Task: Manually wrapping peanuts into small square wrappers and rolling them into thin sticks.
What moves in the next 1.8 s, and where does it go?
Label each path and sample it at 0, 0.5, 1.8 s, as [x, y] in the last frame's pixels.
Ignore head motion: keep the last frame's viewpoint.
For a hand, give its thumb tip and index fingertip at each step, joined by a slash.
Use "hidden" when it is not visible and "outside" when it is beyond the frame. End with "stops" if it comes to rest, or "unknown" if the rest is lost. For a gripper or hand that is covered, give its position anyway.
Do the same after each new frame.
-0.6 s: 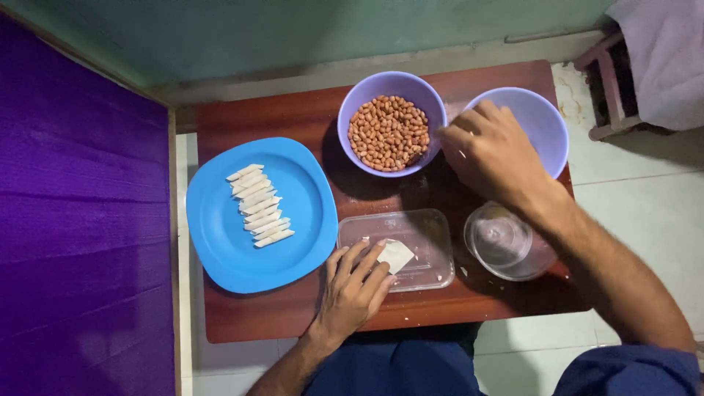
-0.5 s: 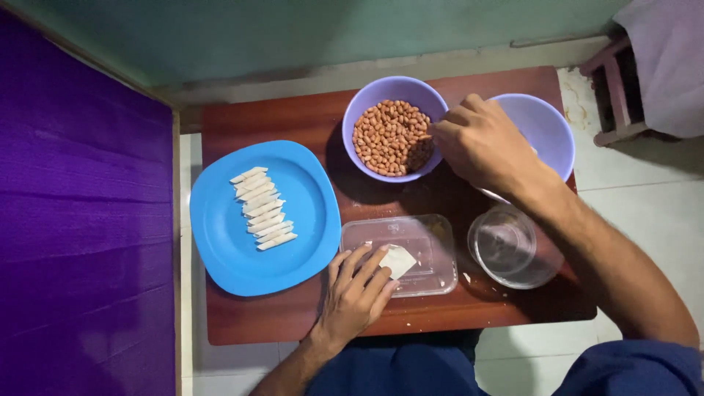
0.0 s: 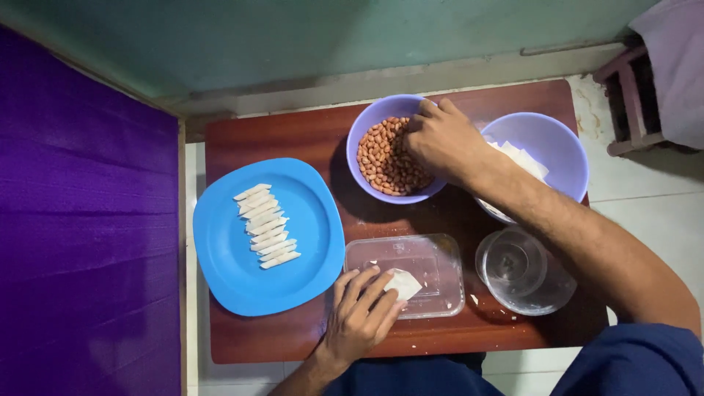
left hand: [403, 296]/[392, 295] [398, 295]/[396, 295] [384, 293]/[394, 287]
right hand: [416, 148]/[423, 150] [408, 152]/[412, 156] [424, 165]/[426, 161]

